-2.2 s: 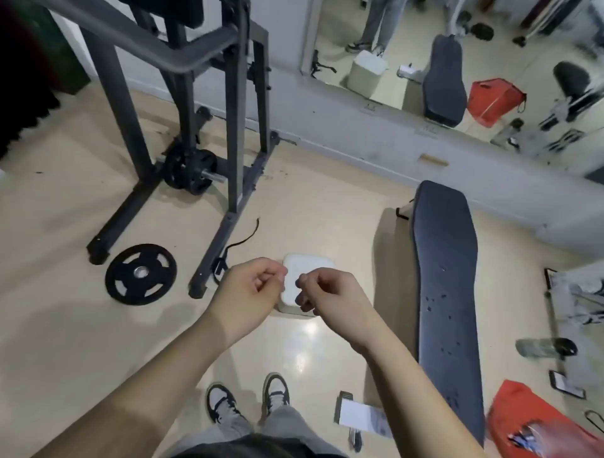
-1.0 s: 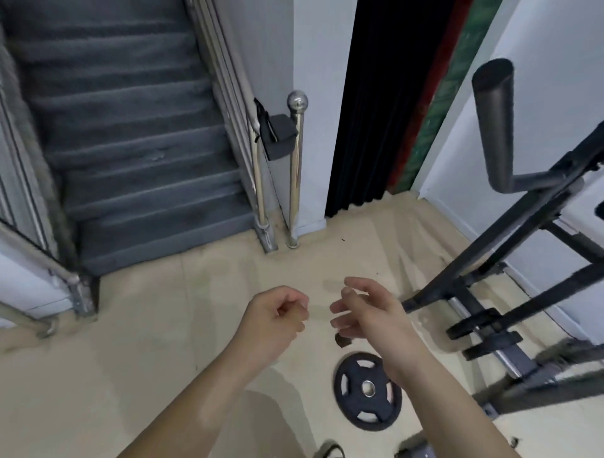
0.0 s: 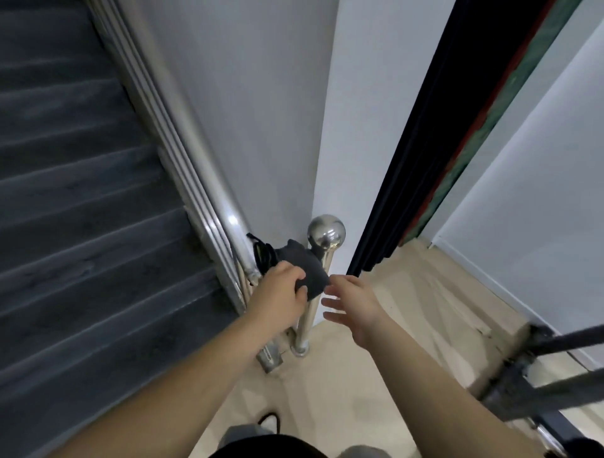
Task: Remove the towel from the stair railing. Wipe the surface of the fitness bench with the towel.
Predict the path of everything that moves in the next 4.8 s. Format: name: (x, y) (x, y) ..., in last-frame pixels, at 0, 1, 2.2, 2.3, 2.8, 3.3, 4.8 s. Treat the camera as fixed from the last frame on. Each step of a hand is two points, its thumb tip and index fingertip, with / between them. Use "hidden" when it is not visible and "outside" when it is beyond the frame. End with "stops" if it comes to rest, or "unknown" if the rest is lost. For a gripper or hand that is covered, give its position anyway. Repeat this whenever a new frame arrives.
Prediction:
gray towel with green underside: (296, 265) (341, 239) hidden hidden hidden hidden hidden
left hand: (306, 286)/(302, 272) (339, 193)/(351, 195) unknown
right hand: (331, 280)/(327, 283) (331, 276)/(329, 245) unknown

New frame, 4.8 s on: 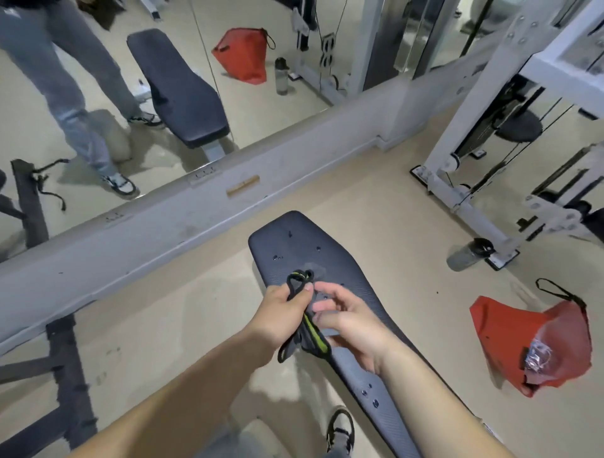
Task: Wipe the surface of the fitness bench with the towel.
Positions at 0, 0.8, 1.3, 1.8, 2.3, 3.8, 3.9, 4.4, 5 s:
gray towel with green underside: (305, 316) (324, 241) (318, 244) (293, 272) (280, 261) (278, 241) (269, 253) (282, 265) (297, 287)
left hand: (313, 281)/(318, 291) (280, 267)/(283, 264) (278, 279)/(282, 277) (261, 275)/(260, 265) (259, 270)/(261, 261) (246, 263)/(250, 251) (246, 263)/(251, 251) (253, 270)/(264, 257) (301, 300)/(302, 282)
right hand: (312, 322)/(310, 289) (322, 246)/(324, 237) (306, 248)/(308, 235) (285, 282)/(283, 266) (269, 273)/(271, 256) (266, 248)/(268, 233) (260, 265)/(259, 250) (271, 276)/(270, 261) (338, 310)/(342, 304)

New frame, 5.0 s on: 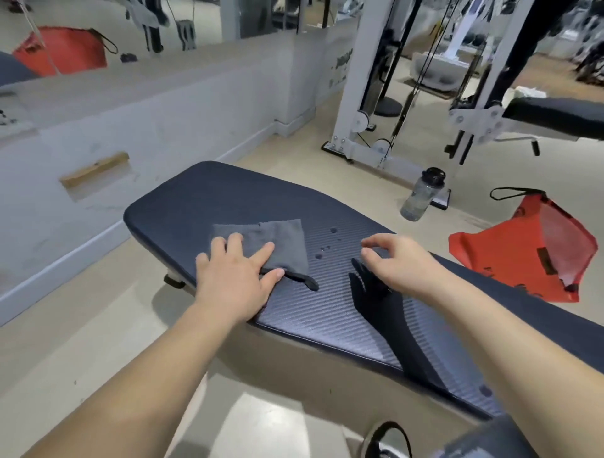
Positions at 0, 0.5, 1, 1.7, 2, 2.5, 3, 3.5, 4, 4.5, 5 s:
gray towel with green underside: (262, 250) (278, 245) (352, 250) (375, 254) (365, 269) (365, 276) (419, 291) (478, 324) (465, 321) (466, 319) (486, 359)
left hand: (282, 268)/(267, 244) (303, 246)/(277, 226) (372, 255)/(350, 230) (397, 260)/(375, 235) (375, 282)/(363, 252) (386, 284)/(362, 254) (443, 301)/(417, 268) (494, 338)/(481, 298) (489, 332)/(456, 312) (425, 308)/(422, 292) (419, 299)/(428, 294)
right hand: (364, 248)/(360, 243) (399, 244)/(391, 237) (451, 252)/(434, 241) (468, 267)/(452, 260) (459, 272)/(445, 265) (509, 294)/(492, 285) (522, 296)/(500, 284) (540, 295)/(521, 284) (517, 305)/(497, 292) (450, 347)/(447, 316) (453, 375)/(468, 356)

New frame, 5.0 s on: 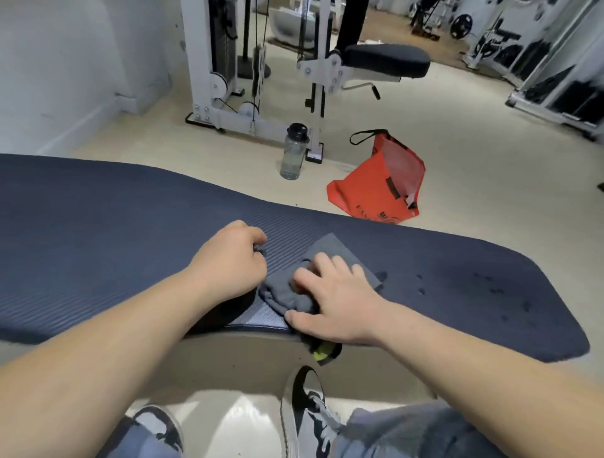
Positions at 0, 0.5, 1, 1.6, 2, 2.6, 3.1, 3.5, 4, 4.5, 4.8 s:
gray towel with green underside: (316, 286) (335, 301) (334, 303) (373, 296) (379, 260) (409, 257) (439, 259) (457, 250) (513, 279) (534, 286) (542, 295)
left hand: (251, 252)/(265, 243) (276, 255)/(291, 237) (310, 265)/(323, 249) (401, 331)/(381, 291) (400, 266)/(391, 240) (434, 269)/(417, 241) (467, 276)/(447, 243) (479, 263)/(465, 236) (536, 296)/(528, 266) (556, 305)/(555, 285) (548, 303)/(554, 298)
right hand: (289, 311)/(304, 289) (323, 337)/(325, 312) (318, 336)/(319, 313) (460, 268)/(449, 268) (446, 272)/(423, 265) (501, 271)/(487, 265) (559, 296)/(554, 286) (577, 306)/(561, 295) outside/(595, 323) outside/(597, 314) outside/(600, 320)

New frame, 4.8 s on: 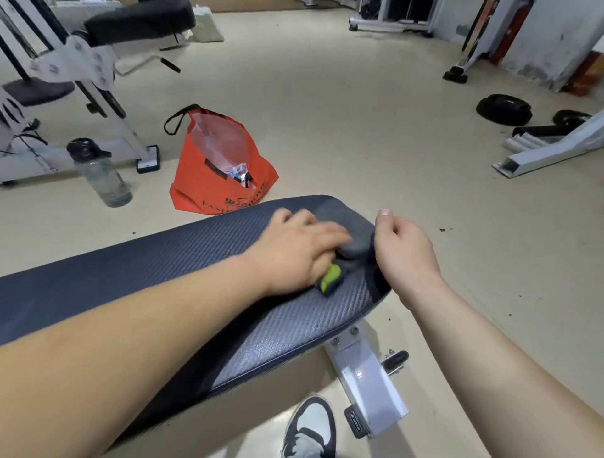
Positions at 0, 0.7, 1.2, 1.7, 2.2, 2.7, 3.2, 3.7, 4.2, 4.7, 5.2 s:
gray towel with green underside: (328, 242) (252, 221) (332, 280) (296, 275) (309, 254) (321, 229) (297, 232) (176, 247) (156, 260) (68, 315) outside
left hand: (331, 252)/(347, 237) (266, 228)/(265, 219) (340, 342)/(353, 284) (294, 229)/(300, 240) (316, 278)/(334, 257) (335, 250)/(347, 230) (314, 251)/(326, 233) (199, 267)/(216, 241) (186, 282)/(201, 256) (108, 338)/(115, 307) (30, 425)/(53, 372)
right hand: (390, 209)/(386, 244) (359, 216)/(364, 212) (365, 219)/(356, 236) (310, 230)/(312, 212) (366, 222)/(359, 225) (386, 212)/(374, 238) (364, 216)/(356, 235) (256, 237)/(251, 243) (236, 245)/(233, 248) (154, 264)/(163, 250) outside

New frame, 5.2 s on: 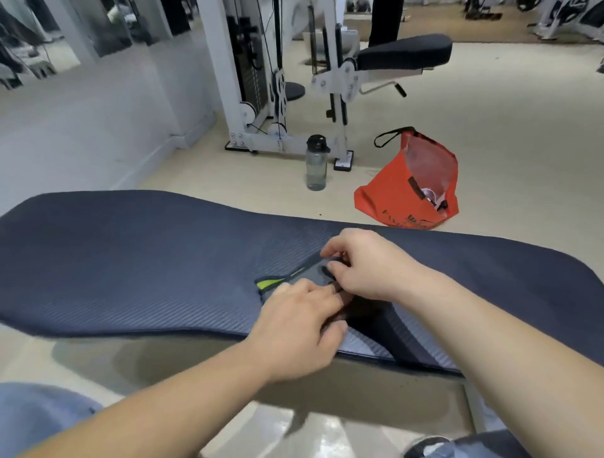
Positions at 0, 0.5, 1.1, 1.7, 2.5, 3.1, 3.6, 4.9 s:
gray towel with green underside: (307, 283) (322, 267) (366, 238) (212, 260) (283, 244) (327, 232) (293, 240) (165, 267)
left hand: (342, 318)/(348, 293) (344, 302)/(350, 268) (370, 258)/(380, 241) (218, 276)/(225, 254) (298, 265)/(310, 248) (207, 253)/(214, 239) (208, 259)/(211, 241) (109, 286)/(116, 265)
right hand: (331, 261)/(322, 256) (378, 263)/(371, 246) (411, 237)/(398, 226) (283, 257)/(286, 251) (309, 231)/(305, 224) (304, 239)/(336, 235) (271, 239)/(308, 234) (131, 281)/(163, 268)

